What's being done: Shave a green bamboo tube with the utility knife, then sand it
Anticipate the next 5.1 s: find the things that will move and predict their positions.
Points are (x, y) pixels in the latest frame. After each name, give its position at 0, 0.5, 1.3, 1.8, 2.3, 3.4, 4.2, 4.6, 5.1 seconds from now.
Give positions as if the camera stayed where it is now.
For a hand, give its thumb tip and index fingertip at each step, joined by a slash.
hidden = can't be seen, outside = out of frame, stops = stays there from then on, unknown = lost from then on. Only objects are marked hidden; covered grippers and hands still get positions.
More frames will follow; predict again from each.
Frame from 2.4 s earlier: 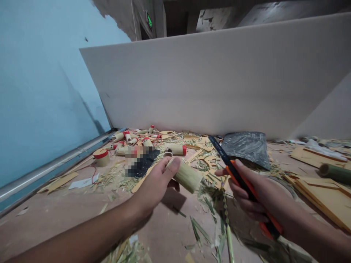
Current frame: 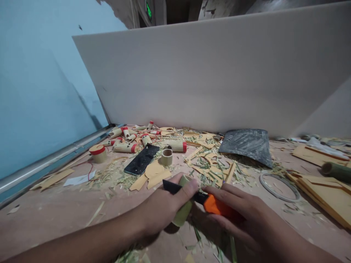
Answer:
short green bamboo tube: (183, 202) (185, 197) (183, 193) (187, 191) (187, 187) (186, 192) (177, 191) (182, 187) (185, 186)
orange and black utility knife: (215, 205) (222, 203) (225, 190) (218, 206) (222, 191) (218, 211) (229, 188) (231, 196) (222, 186)
left hand: (199, 177)/(194, 194) (213, 210)/(198, 192) (209, 196)/(192, 189) (213, 210)/(193, 191) (209, 186)/(195, 187) (210, 216)/(193, 201) (183, 161)/(186, 189) (190, 168)/(193, 178) (198, 192)/(191, 182)
right hand: (211, 213)/(198, 193) (209, 208)/(208, 213) (214, 195)/(209, 186) (209, 213)/(197, 191) (212, 192)/(215, 201) (204, 225)/(207, 230) (220, 179)/(226, 206) (223, 177)/(223, 205) (215, 185)/(219, 205)

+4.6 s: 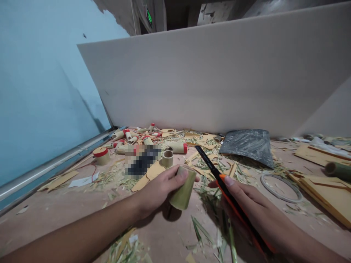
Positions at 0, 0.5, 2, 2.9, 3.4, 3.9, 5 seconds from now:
orange and black utility knife: (231, 196) (222, 187) (225, 178) (221, 191) (216, 202) (224, 179) (220, 193)
left hand: (190, 168)/(194, 179) (199, 192)/(192, 183) (209, 194)/(196, 187) (207, 205)/(195, 188) (214, 201)/(203, 190) (206, 188)/(196, 189) (194, 190)/(192, 188)
right hand: (223, 177)/(223, 206) (215, 185)/(219, 205) (217, 180)/(217, 182) (212, 195)/(214, 201) (208, 210)/(199, 187) (217, 178)/(220, 185) (210, 195)/(218, 208)

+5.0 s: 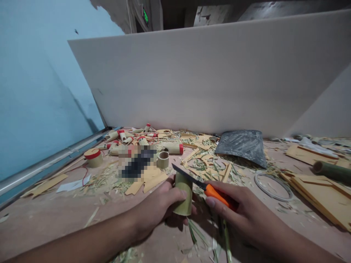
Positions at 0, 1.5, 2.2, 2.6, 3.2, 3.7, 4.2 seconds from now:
short green bamboo tube: (183, 194) (184, 190) (181, 186) (188, 198) (191, 198) (186, 193) (180, 196)
orange and black utility knife: (215, 194) (210, 206) (219, 179) (224, 185) (224, 187) (228, 175) (224, 182)
left hand: (189, 192)/(187, 191) (211, 207)/(198, 190) (203, 192)/(189, 184) (198, 191)/(192, 184) (202, 212)/(188, 179) (198, 196)/(192, 186) (181, 173)/(191, 208)
right hand: (205, 197)/(213, 210) (204, 215)/(192, 193) (210, 179)/(211, 184) (206, 192)/(206, 180) (210, 192)/(210, 196) (213, 178)/(210, 173) (210, 184)/(208, 183)

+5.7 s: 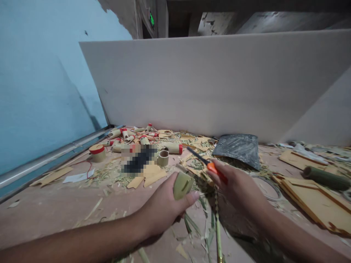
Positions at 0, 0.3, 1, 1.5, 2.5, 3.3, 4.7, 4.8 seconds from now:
short green bamboo tube: (182, 188) (178, 184) (188, 194) (189, 193) (182, 187) (177, 186) (180, 177) (183, 178)
orange and black utility knife: (215, 170) (210, 185) (235, 168) (234, 170) (213, 176) (215, 181) (214, 185) (214, 186)
left hand: (200, 188)/(187, 187) (198, 187)/(186, 188) (206, 216)/(192, 188) (206, 209)/(191, 182) (200, 190)/(189, 189) (178, 169)/(187, 198) (185, 171)/(182, 161) (185, 172)/(181, 161)
right hand: (209, 175)/(207, 172) (203, 188)/(197, 180) (216, 172)/(219, 179) (211, 169)/(219, 177) (207, 180)/(212, 187) (206, 178)/(213, 194) (199, 190)/(201, 194) (197, 193)/(200, 193)

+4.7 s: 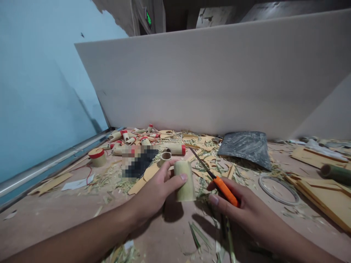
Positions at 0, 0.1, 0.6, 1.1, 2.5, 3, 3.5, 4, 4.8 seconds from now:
short green bamboo tube: (184, 181) (187, 181) (198, 202) (199, 227) (186, 189) (189, 189) (185, 188) stops
orange and black utility knife: (223, 188) (223, 190) (230, 188) (228, 195) (218, 196) (224, 176) (219, 196) (226, 177) (218, 180)
left hand: (190, 174)/(185, 163) (190, 175)/(185, 163) (206, 205)/(199, 194) (212, 220)/(210, 219) (214, 208)/(199, 194) (208, 194)/(196, 186) (208, 199)/(194, 189) (208, 201)/(196, 192) (208, 204)/(195, 188)
right hand: (206, 195)/(209, 199) (204, 199)/(207, 198) (208, 192)/(213, 201) (208, 203)/(217, 213) (212, 200)/(204, 193) (217, 182)/(215, 171) (212, 201)/(204, 193) (220, 177)/(216, 166) (213, 181)/(206, 173)

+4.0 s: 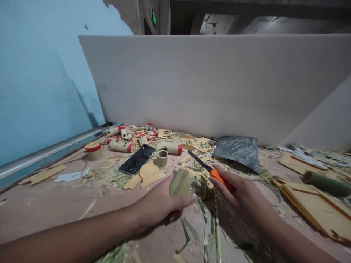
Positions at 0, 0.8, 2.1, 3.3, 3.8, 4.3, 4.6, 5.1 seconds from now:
orange and black utility knife: (219, 178) (211, 180) (215, 174) (212, 185) (203, 196) (203, 195) (221, 170) (214, 177)
left hand: (201, 197)/(189, 190) (200, 200)/(189, 186) (200, 195)/(188, 190) (201, 201)/(189, 196) (200, 200)/(188, 202) (200, 197)/(188, 202) (198, 196)/(186, 192) (196, 182)/(187, 184)
right hand: (213, 177)/(210, 167) (207, 180)/(200, 173) (209, 174)/(208, 179) (205, 185)/(207, 200) (200, 196)/(195, 187) (196, 200)/(189, 188) (212, 172)/(211, 175) (207, 175)/(205, 186)

